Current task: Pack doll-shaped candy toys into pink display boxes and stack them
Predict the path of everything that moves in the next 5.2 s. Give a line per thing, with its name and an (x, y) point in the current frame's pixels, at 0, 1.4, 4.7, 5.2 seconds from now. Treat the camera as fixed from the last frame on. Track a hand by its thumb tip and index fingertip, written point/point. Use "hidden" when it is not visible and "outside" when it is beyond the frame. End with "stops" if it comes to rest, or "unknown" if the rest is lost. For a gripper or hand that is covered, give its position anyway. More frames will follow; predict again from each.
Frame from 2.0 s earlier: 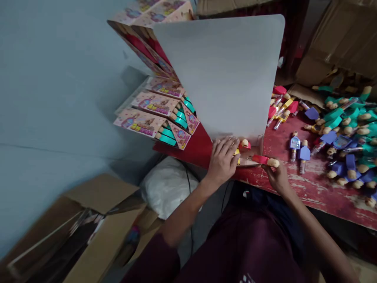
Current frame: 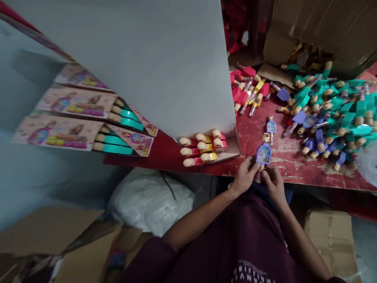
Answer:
purple doll candy toy: (263, 155) (247, 166) (222, 154) (222, 154)
left hand: (261, 163)/(260, 158) (186, 158)/(158, 139) unknown
right hand: (265, 171)/(264, 169) (246, 173)/(244, 164) unknown

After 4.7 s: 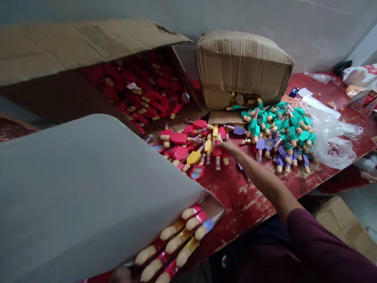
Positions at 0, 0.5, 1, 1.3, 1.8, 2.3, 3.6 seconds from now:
red doll candy toy: (217, 151) (218, 148) (301, 167) (353, 131) (335, 124) hidden hidden

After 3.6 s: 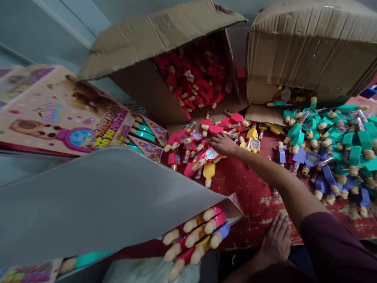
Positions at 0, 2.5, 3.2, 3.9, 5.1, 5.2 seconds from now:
red doll candy toy with picture: (210, 152) outside (249, 174) stops
purple doll candy toy with picture: (272, 172) (272, 172) (272, 172) outside (302, 163) (303, 162)
left hand: (289, 245)/(292, 227) (285, 234)/(291, 221) (290, 236)/(291, 223) (284, 232)/(294, 225) (287, 248)/(289, 235) (273, 251)/(276, 241)
right hand: (214, 149)/(207, 143) outside (269, 184)/(270, 176) outside (297, 177)/(295, 177) (288, 175)/(288, 178)

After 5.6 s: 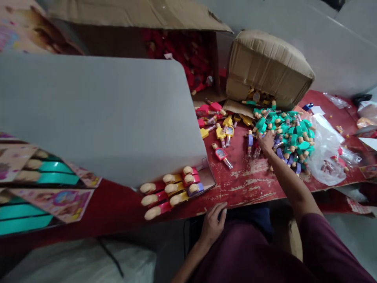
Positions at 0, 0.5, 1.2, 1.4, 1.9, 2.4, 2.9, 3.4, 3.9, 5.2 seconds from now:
green doll candy toy: (262, 130) (269, 148) (272, 202) (247, 190) (210, 181) (203, 169) (195, 167) (204, 166) stops
green doll candy toy: hidden hidden hidden hidden hidden hidden hidden (282, 129) (296, 135) (206, 177)
left hand: (224, 209)/(227, 204) (242, 192)/(244, 182) (252, 211)/(257, 194) (210, 203)/(206, 186) (191, 189)/(194, 172) (189, 189)/(194, 172) (191, 188)/(195, 173) (195, 190)/(198, 174) (198, 185)/(199, 169) (197, 183)/(200, 170)
right hand: (261, 132)/(266, 131) (278, 152)/(274, 151) (277, 213)/(274, 200) (251, 198)/(251, 187) (215, 188)/(207, 187) (205, 171)/(203, 166) (199, 172)/(194, 162) (271, 131)/(276, 126) (291, 134)/(293, 132) (212, 185)/(204, 186)

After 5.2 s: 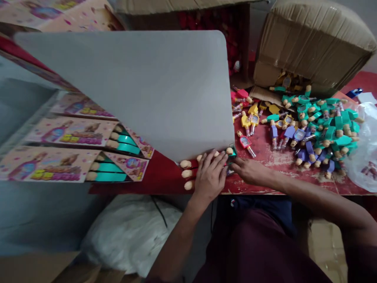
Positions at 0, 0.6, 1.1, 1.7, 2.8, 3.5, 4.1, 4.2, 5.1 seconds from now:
pink display box with lid: (177, 110) (177, 110) (177, 110) (177, 110) (177, 110) (177, 110) (177, 110) (177, 110) (186, 130)
green doll candy toy: hidden hidden (330, 130) (285, 170) (233, 177) (236, 167) (232, 165) (232, 167) (239, 171)
right hand: (237, 171)/(230, 170) (266, 149)/(263, 144) (318, 132)/(315, 132) (291, 203)/(289, 189) (241, 174)/(231, 171) (240, 169)/(237, 163) (231, 170)/(233, 161) (232, 171)/(235, 162) (264, 148)/(253, 133)

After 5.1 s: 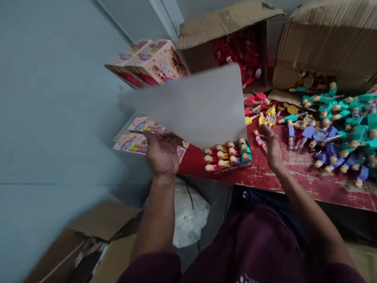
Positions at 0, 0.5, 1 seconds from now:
pink display box with lid: (209, 122) (226, 156) (225, 144)
left hand: (140, 132)/(178, 131) (223, 169)/(219, 157) (242, 171)/(240, 162)
right hand: (269, 138)/(261, 125) (238, 161)/(229, 144) (232, 152)/(229, 136)

